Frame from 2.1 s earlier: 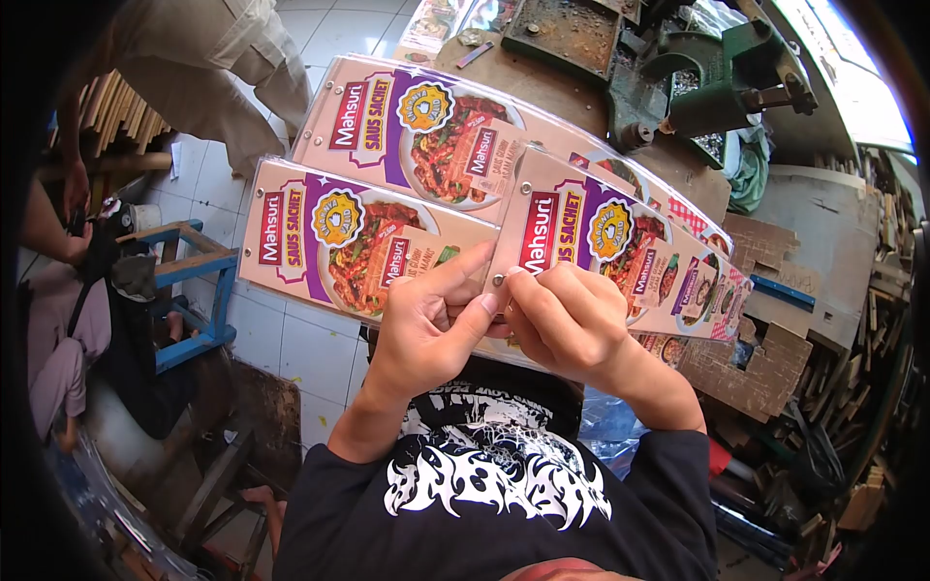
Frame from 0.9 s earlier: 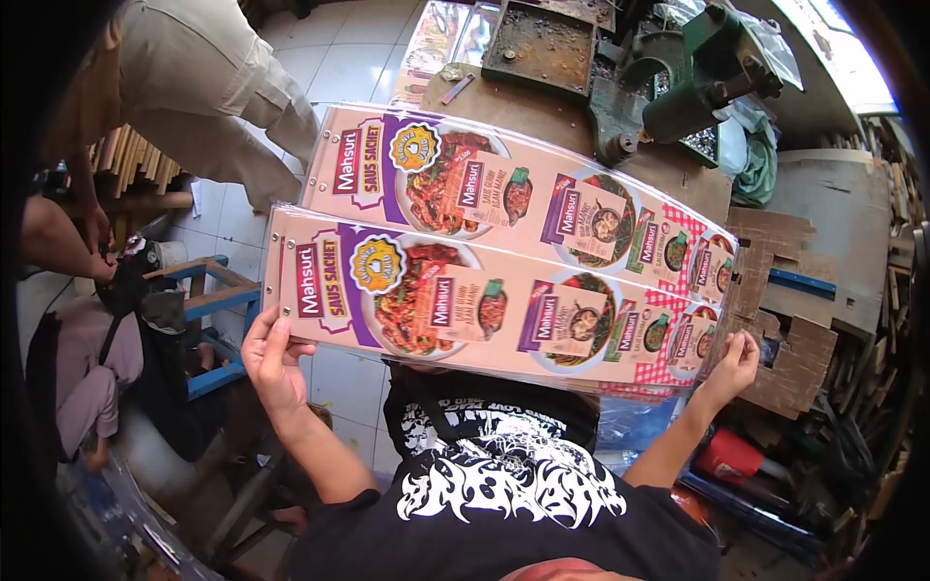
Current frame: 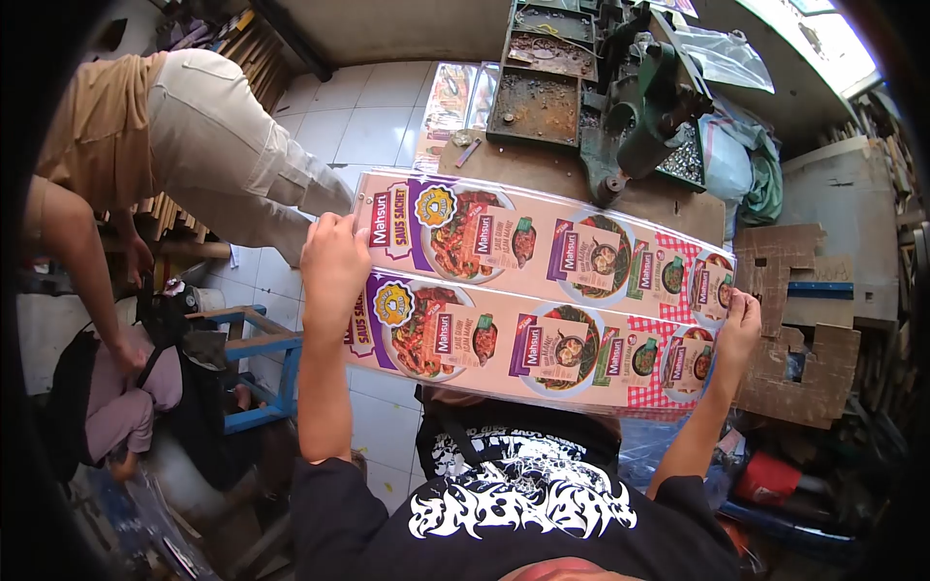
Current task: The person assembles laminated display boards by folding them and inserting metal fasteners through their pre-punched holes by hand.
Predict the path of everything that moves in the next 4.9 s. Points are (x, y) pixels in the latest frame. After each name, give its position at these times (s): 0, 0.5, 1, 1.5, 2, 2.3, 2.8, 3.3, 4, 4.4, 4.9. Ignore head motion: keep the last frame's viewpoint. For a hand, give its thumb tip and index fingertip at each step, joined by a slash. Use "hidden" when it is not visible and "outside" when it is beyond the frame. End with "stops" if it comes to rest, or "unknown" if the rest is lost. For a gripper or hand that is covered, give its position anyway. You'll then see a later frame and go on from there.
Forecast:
pink Mahsuri laminated display board: (538, 244) (538, 245) (552, 237) (595, 277) (616, 318) (619, 318) (615, 319) (615, 323) (613, 320) (617, 304) (619, 302)
small bent metal pin: hidden hidden hidden hidden hidden (540, 311) (539, 318) (533, 328) (542, 321) (546, 335) (516, 334)
left hand: (361, 230)/(353, 224) (363, 218)/(347, 219) (352, 211)/(354, 194) (427, 270)/(431, 226) (523, 333)/(515, 272) (516, 346)/(508, 276) (517, 354)/(512, 285) (518, 362)/(514, 291) (514, 355)/(512, 308) (496, 317)/(505, 299) (483, 319)/(490, 308)
right hand: (739, 293)/(734, 295) (745, 303)/(736, 297) (759, 304)/(751, 296) (811, 296)/(809, 287) (580, 301)/(581, 291) (543, 310)/(541, 296) (541, 309)/(535, 298) (540, 326)/(534, 304) (537, 317)/(532, 301) (537, 326)/(533, 315) (523, 339)/(522, 325)

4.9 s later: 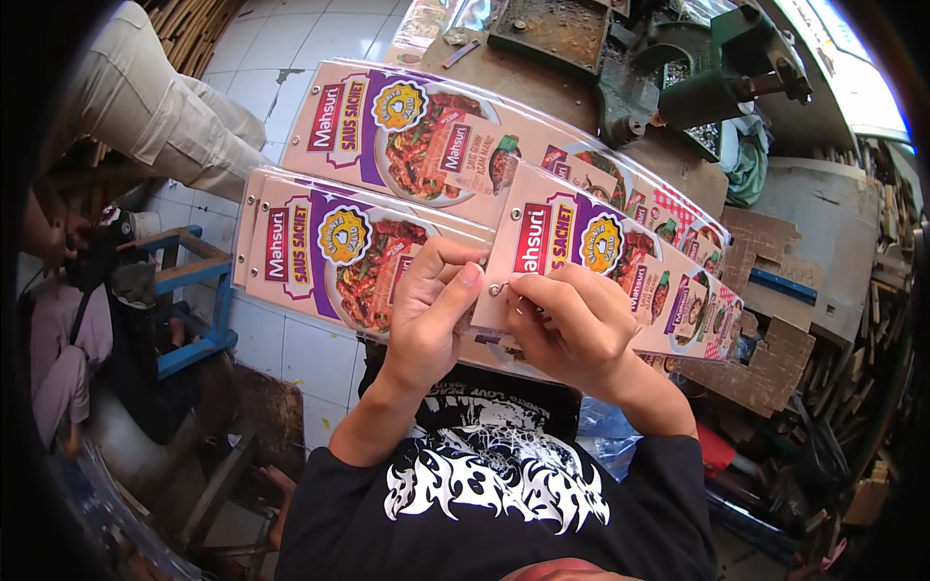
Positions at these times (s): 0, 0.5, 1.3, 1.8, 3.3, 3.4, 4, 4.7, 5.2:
pink Mahsuri laminated display board: (625, 264) (624, 265) (625, 266) (623, 267) (606, 277) (608, 280) (614, 284) (610, 294) (602, 293)
left hand: (467, 266)/(476, 252) (467, 266)/(480, 248) (470, 274)/(486, 255) (470, 278)/(488, 257) (464, 270)/(476, 253) (460, 268)/(476, 258) (443, 361)/(448, 335) (493, 324)/(506, 322) (414, 334)/(418, 331)
right hand: (518, 298)/(523, 284) (518, 299)/(520, 285) (513, 303)/(511, 287) (514, 304)/(515, 291) (608, 190)/(612, 190) (611, 190)/(616, 188) (636, 191)/(642, 188) (633, 201)/(639, 196) (627, 198)/(632, 193)

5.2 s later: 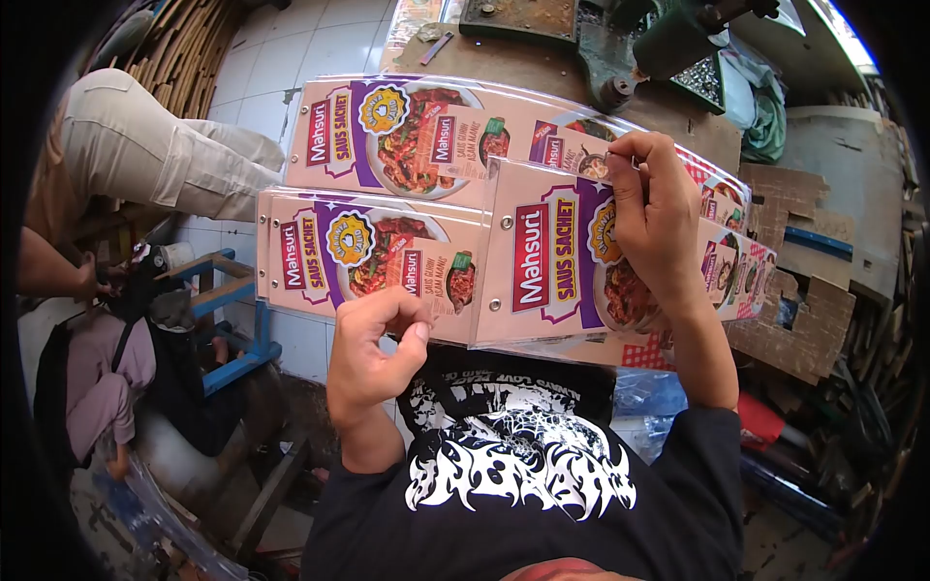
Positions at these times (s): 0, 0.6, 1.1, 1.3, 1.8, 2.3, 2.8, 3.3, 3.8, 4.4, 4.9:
pink Mahsuri laminated display board: (610, 264) (585, 296) (482, 281) (482, 278) (329, 268) stops
pink Mahsuri laminated display board: (506, 141) (506, 141) (506, 141) (506, 141) (506, 141) (517, 153) (537, 153) (570, 165) (605, 285) (588, 268) (584, 272)
left hand: (418, 324)/(423, 321) (455, 355)/(442, 282) (255, 277)/(255, 265) (257, 271)/(241, 267) (317, 132)/(298, 105) (308, 117)/(286, 113) (310, 100)/(306, 102) (269, 111)/(276, 90) (429, 268)/(446, 212) (438, 268)/(447, 213) (444, 282)/(452, 218)
right hand: (614, 160)/(618, 154) (556, 195)/(561, 185) (767, 234)/(764, 230) (769, 259)/(766, 255) (748, 246)/(747, 243) (756, 242)/(753, 241) (758, 240)/(754, 238) (815, 266)/(813, 258) (798, 255)/(798, 249) (473, 243)/(467, 234) (474, 242)/(468, 233)

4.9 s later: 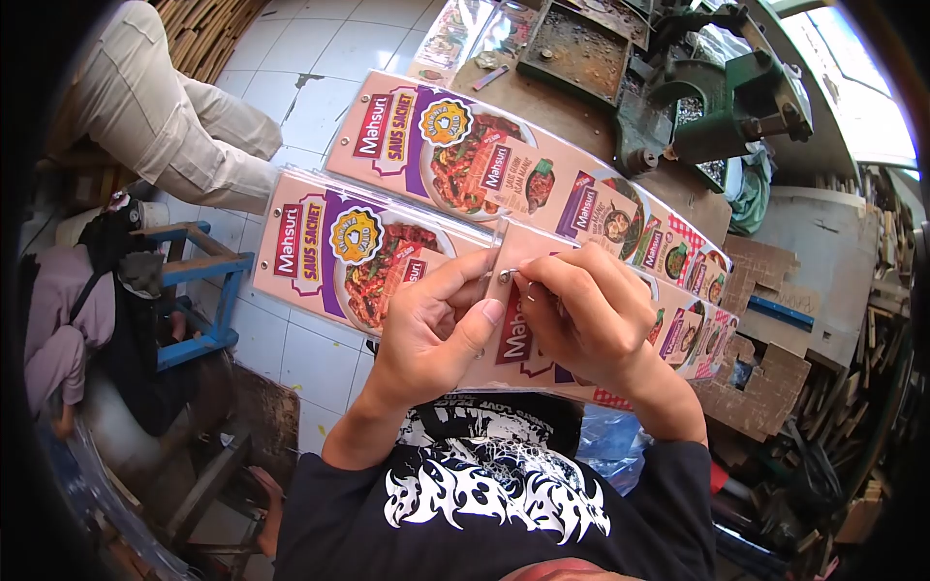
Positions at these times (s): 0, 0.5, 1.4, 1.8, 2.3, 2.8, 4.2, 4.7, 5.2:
pink Mahsuri laminated display board: (610, 317) (609, 317) (613, 324) (613, 325) (615, 329) (613, 331) (622, 282) stops
small bent metal pin: (517, 276) (516, 282) (520, 288) (533, 300) (518, 300) hidden (527, 305) (509, 301) (509, 301)
left hand: (492, 307)/(505, 249) (490, 313)/(503, 254) (492, 317)/(504, 259) (498, 318)/(511, 266) (499, 329)/(514, 280) (501, 328)/(512, 284) (497, 316)/(504, 247) (495, 320)/(505, 249) (497, 323)/(508, 268)
right hand: (529, 275)/(536, 267) (532, 285)/(531, 274) (532, 302)/(531, 278) (537, 302)/(541, 283) (549, 330)/(541, 297) (551, 343)/(530, 298) (527, 303)/(532, 289) (521, 311)/(524, 297) (518, 311)/(523, 298)

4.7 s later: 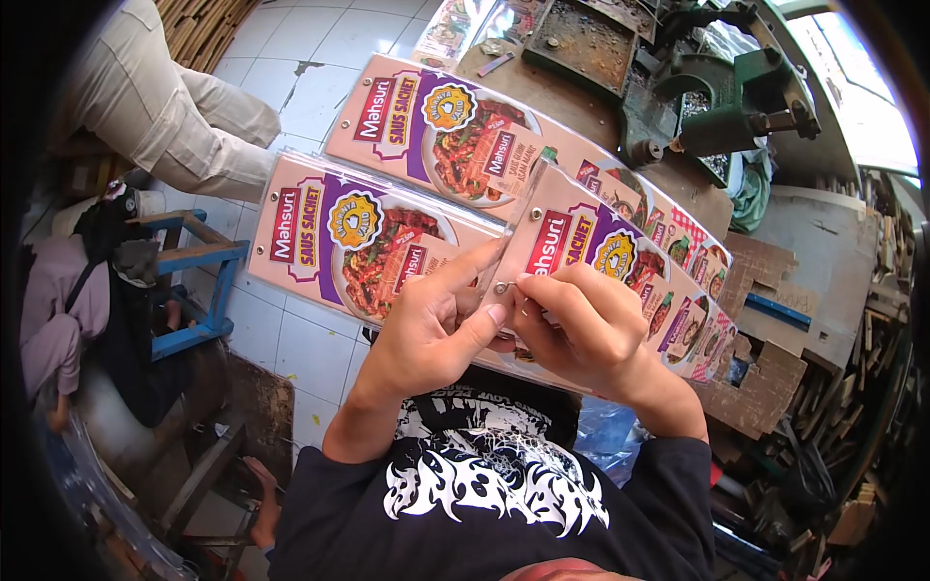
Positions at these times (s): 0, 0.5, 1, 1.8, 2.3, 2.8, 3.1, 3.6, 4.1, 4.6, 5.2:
pink Mahsuri laminated display board: (628, 273) (626, 271) (629, 272) (622, 266) (626, 268) (627, 268) (627, 268) (626, 268) (614, 276) (598, 314) (602, 318)
small bent metal pin: (513, 288) (513, 288) (509, 290) (559, 307) (537, 295) (514, 282) (515, 291) (523, 278) hidden hidden (614, 272)
left hand: (499, 308)/(509, 235) (500, 310)/(512, 254) (498, 316)/(503, 263) (491, 302)/(498, 277) (496, 306)/(496, 266) (497, 315)/(496, 252) (492, 322)/(500, 253) (489, 308)/(500, 258) (480, 304)/(489, 268) (490, 306)/(492, 256) (499, 299)/(505, 249)
right hand: (525, 299)/(529, 284) (522, 299)/(528, 285) (523, 317)/(525, 289) (542, 293)/(546, 278) (548, 295)/(547, 276) (529, 290)/(537, 274) (527, 294)/(535, 280) (537, 285)/(536, 269) (628, 202)/(632, 198) (596, 251)/(603, 242) (617, 263)/(618, 253)

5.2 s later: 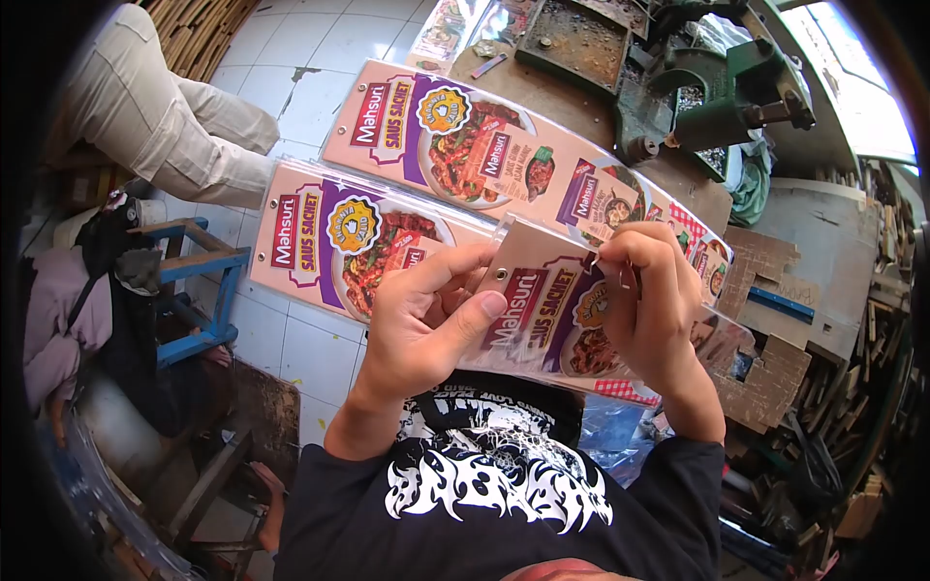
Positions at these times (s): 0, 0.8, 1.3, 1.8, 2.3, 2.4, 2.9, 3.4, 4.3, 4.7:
pink Mahsuri laminated display board: (599, 317) (599, 313) (601, 307) (605, 310) (592, 308) (597, 310) (613, 308) (622, 318) (625, 320) (610, 309)
small bent metal pin: (610, 270) (538, 307) (518, 302) (508, 305) (579, 240) (592, 228) (568, 256) (540, 288) (561, 303) (622, 217)
left hand: (496, 300)/(501, 250) (489, 314)/(489, 260) (492, 324)/(492, 266) (483, 341)/(488, 280) (487, 318)/(489, 278) (483, 314)/(486, 279) (497, 303)/(499, 242) (500, 329)/(504, 262) (508, 338)/(509, 270) (498, 308)/(492, 265)
right hand: (613, 261)/(613, 251) (543, 295)/(553, 270) (535, 317)/(542, 284) (558, 348)/(537, 294) (583, 254)/(590, 237) (602, 245)/(608, 231) (629, 272)/(641, 256) (563, 299)/(568, 279) (580, 341)/(564, 299) (619, 242)/(625, 236)

